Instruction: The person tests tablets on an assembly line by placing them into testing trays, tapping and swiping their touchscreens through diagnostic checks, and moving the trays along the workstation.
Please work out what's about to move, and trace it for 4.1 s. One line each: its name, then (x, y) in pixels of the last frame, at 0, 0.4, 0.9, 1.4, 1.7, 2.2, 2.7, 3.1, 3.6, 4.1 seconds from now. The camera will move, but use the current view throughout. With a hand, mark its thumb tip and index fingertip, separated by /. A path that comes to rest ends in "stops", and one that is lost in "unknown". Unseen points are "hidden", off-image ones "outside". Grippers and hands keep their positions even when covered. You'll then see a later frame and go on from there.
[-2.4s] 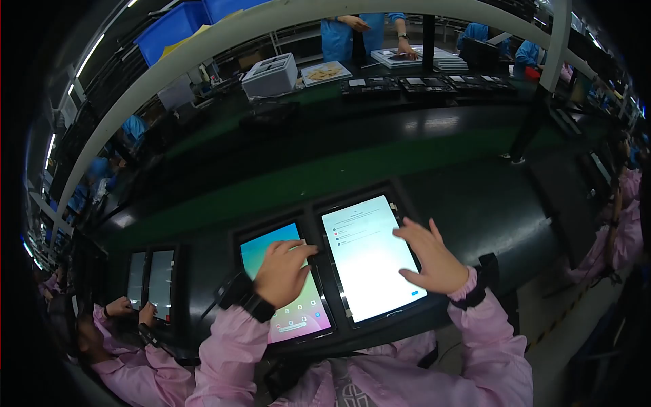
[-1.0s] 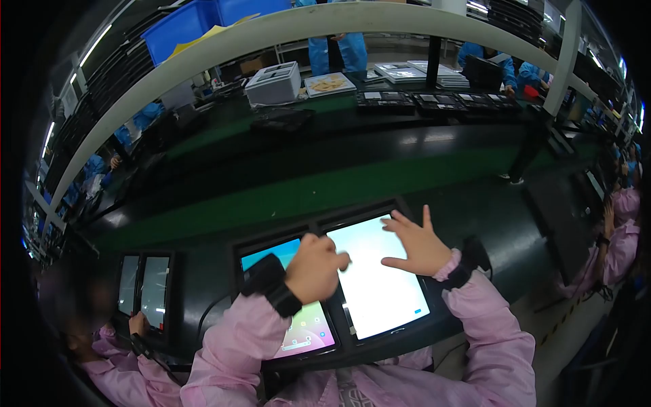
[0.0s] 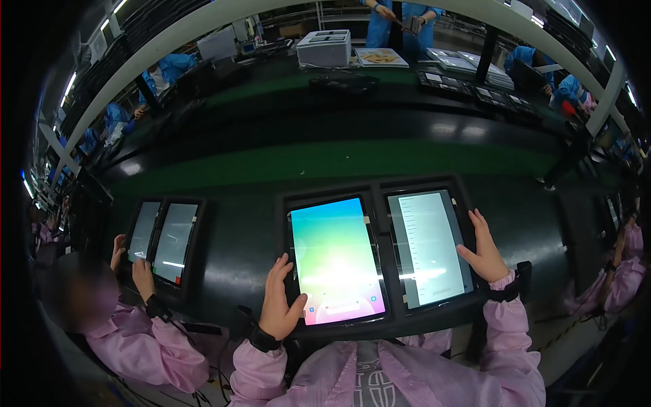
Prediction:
left hand: (303, 298)/(292, 266) (311, 310)/(297, 265) (307, 309)/(295, 266) (310, 309)/(295, 265) (322, 274)/(308, 229) (331, 247)/(351, 215) (300, 279)/(315, 262) (295, 268)/(309, 254) (318, 245)/(329, 229) (107, 304)/(107, 291)
right hand: (458, 249)/(472, 213) (454, 251)/(472, 213) (432, 277)/(449, 228) (399, 268)/(397, 217) (367, 278)/(356, 223) (367, 274)/(361, 220) (367, 272)/(367, 215) (361, 278)/(359, 226) (357, 266)/(353, 220) (356, 271)/(350, 211)

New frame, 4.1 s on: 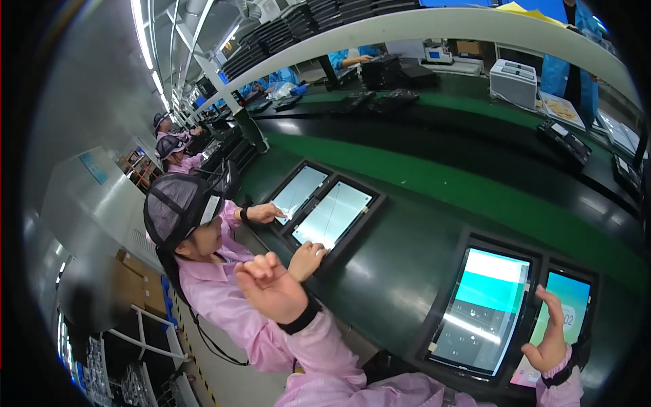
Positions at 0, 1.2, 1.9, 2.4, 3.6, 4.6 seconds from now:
left hand: (240, 276)/(249, 266) (449, 286)/(466, 272) (452, 319)/(475, 297) (499, 342)/(528, 332) (540, 338)/(550, 342) (565, 326)/(574, 328)
right hand: (518, 353)/(547, 299) (589, 292)/(608, 267) (527, 379)/(537, 322) (564, 350)/(594, 311) (572, 345)/(595, 319) (572, 347)/(591, 324)

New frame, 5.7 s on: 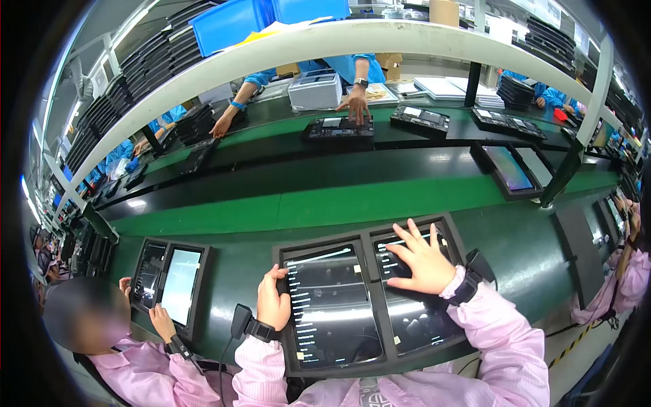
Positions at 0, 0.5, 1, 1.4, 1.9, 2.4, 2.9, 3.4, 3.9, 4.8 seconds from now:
left hand: (280, 295)/(282, 276) (277, 297)/(284, 280) (280, 297)/(282, 273) (282, 298)/(284, 272) (284, 298)/(286, 271) (304, 345)/(286, 304) (301, 350)/(289, 308) (291, 299)/(274, 266) (286, 316)/(266, 278) (280, 305)/(262, 268)
right hand: (391, 283)/(391, 247) (394, 286)/(396, 250) (393, 287)/(393, 250) (394, 282)/(397, 244) (394, 282)/(397, 245) (405, 336)/(371, 285) (392, 323)/(376, 267) (383, 292)/(383, 250) (385, 316)/(369, 260) (373, 301)/(372, 256)

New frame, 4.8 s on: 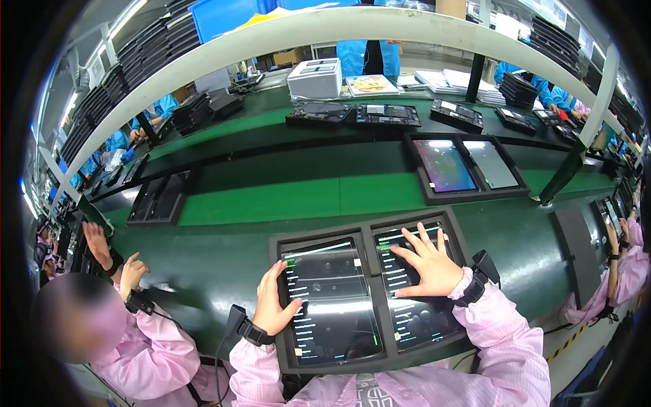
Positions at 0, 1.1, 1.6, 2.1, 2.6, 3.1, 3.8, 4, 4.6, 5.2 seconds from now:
black foam tray with two tablets: (376, 290) (376, 290) (376, 290) (376, 290) (376, 290) (376, 290) (199, 252) (178, 253) (148, 265) (148, 265)
black foam tray with two tablets: (469, 165) (469, 165) (469, 165) (469, 165) (469, 165) (469, 165) (469, 165) (469, 165) (371, 166) (361, 175)
left hand: (299, 303)/(279, 263) (296, 350)/(278, 302) (281, 312)/(260, 277) (274, 309)/(260, 275) (264, 309)/(245, 274) (256, 337)/(257, 323) (212, 352)/(224, 343) (234, 348)/(241, 337) (290, 210)/(284, 203) (265, 230)/(266, 221)
right hand: (399, 295)/(398, 249) (390, 323)/(374, 265) (389, 313)/(380, 266) (384, 317)/(373, 263) (381, 307)/(377, 258) (462, 272)/(455, 279) (244, 245)/(256, 218) (213, 259)/(229, 237) (439, 177)/(456, 177) (451, 191)/(450, 191)

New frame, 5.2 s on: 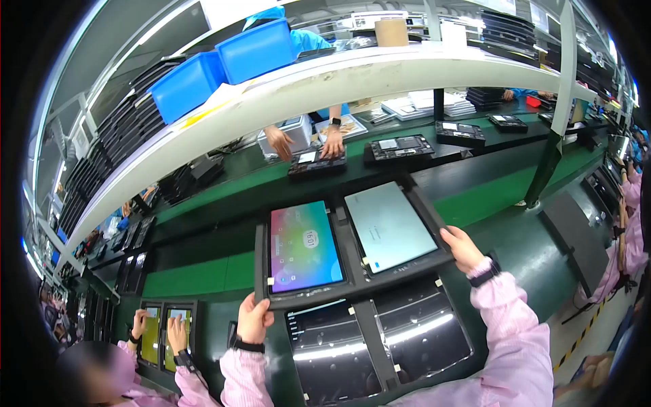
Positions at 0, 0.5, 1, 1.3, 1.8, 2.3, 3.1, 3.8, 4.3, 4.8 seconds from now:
black foam tray with two tablets: (347, 239) (352, 317) (366, 335) (365, 331) (364, 330) (353, 320) (338, 335) (341, 332) (347, 339) (343, 337)
left hand: (267, 301)/(266, 293) (268, 388)/(258, 367) (282, 385)/(268, 370) (289, 309)/(272, 292) (271, 309)/(261, 296) (211, 295)/(194, 269) (206, 316)/(188, 293) (228, 354)/(218, 336) (251, 341)/(252, 334) (265, 339)/(250, 320)
right hand: (441, 229)/(440, 227) (475, 301)/(469, 290) (462, 321)/(466, 300) (420, 282)/(430, 267) (426, 270)/(426, 263) (466, 239)/(454, 218) (457, 248)/(449, 241) (469, 266)/(455, 255) (436, 275)/(438, 280) (360, 336)/(358, 290)

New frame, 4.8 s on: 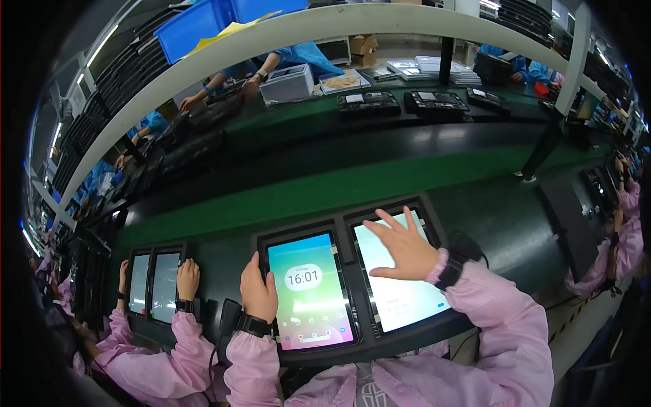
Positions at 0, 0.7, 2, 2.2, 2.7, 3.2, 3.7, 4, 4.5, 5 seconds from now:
left hand: (268, 277)/(253, 255) (263, 279)/(250, 260) (261, 281)/(249, 262) (263, 281)/(251, 263) (248, 285)/(239, 265) (230, 314)/(235, 307) (257, 312)/(257, 305) (259, 310)/(259, 305) (255, 301)/(243, 280) (284, 336)/(270, 293)
right hand: (371, 272)/(371, 223) (433, 321)/(438, 270) (430, 252)/(426, 225) (431, 248)/(429, 225) (439, 243)/(439, 230) (440, 243)/(439, 228) (440, 242)/(439, 224) (447, 235)/(447, 218) (442, 245)/(446, 223) (435, 254)/(439, 227)

